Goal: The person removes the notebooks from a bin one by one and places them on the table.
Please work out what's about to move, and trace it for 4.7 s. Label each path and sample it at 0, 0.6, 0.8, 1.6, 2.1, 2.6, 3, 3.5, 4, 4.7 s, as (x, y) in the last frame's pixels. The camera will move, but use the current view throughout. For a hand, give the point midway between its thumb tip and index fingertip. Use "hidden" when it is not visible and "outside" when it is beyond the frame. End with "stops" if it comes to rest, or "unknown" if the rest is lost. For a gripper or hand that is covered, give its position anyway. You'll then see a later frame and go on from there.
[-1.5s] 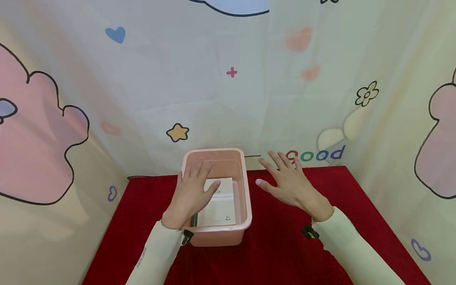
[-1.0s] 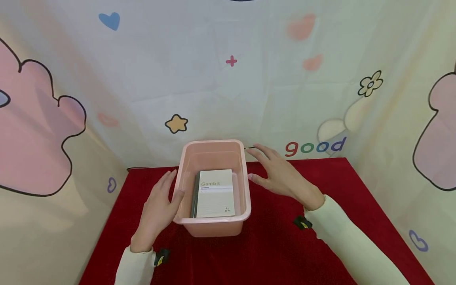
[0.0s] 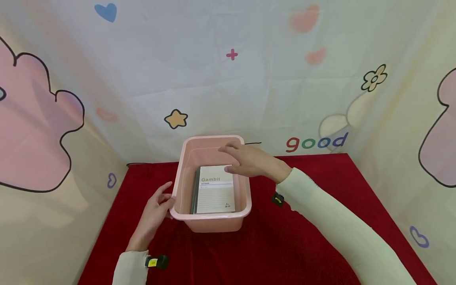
right hand: (225, 159) (218, 152) (214, 152) (202, 162) (202, 166) (204, 170) (205, 173) (210, 175) (212, 177) (213, 186)

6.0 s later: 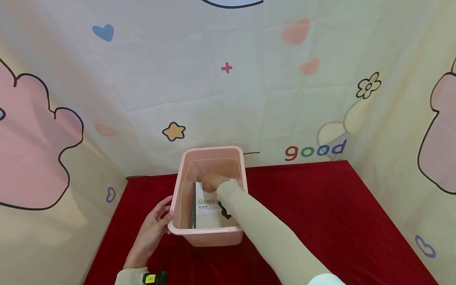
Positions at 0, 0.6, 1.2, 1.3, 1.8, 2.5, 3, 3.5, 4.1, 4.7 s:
white Gambit notebook with dark spine: (215, 208) (213, 207) (210, 203) (210, 201) (211, 189) (217, 173) (232, 163) (256, 161) (293, 173) (300, 197)
right hand: (206, 185) (203, 185) (199, 175) (199, 173) (202, 160) (215, 143) (235, 133) (260, 129) (294, 139) (289, 163)

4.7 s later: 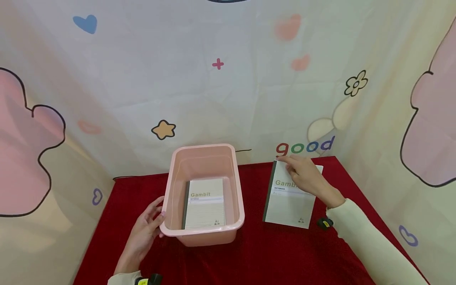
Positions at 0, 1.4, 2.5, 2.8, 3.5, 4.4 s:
white Gambit notebook with dark spine: (293, 194) (283, 201) stops
right hand: (281, 161) (268, 172) (265, 165) (260, 159) (238, 149) (195, 146)

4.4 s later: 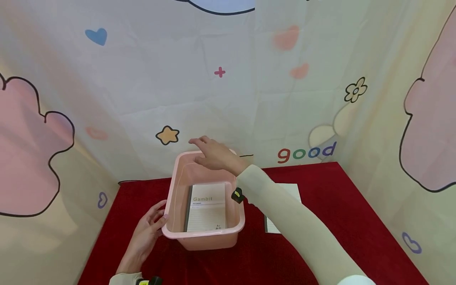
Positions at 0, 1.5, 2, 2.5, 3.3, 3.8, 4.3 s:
right hand: (197, 150) (205, 183) unknown

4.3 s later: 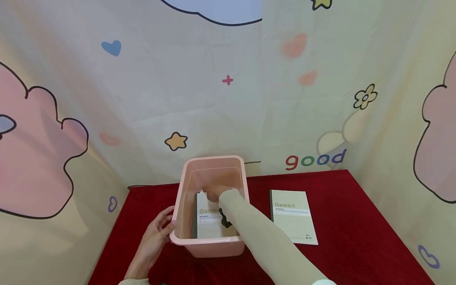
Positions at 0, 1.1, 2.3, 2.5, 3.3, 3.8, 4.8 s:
white Gambit notebook with dark spine: hidden (212, 213) (208, 183) (209, 177) (245, 162) (266, 171) (298, 209)

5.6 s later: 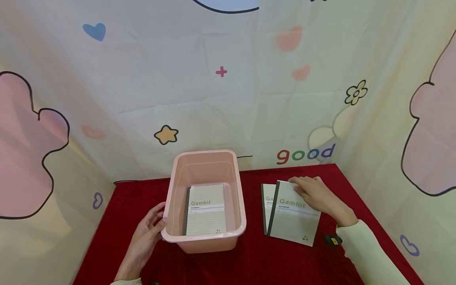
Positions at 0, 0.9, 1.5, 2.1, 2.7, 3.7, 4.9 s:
white Gambit notebook with dark spine: (295, 213) (285, 205) (284, 209) stops
right hand: (289, 182) (274, 176) (272, 176) (272, 171) (269, 162) (219, 152) (192, 161)

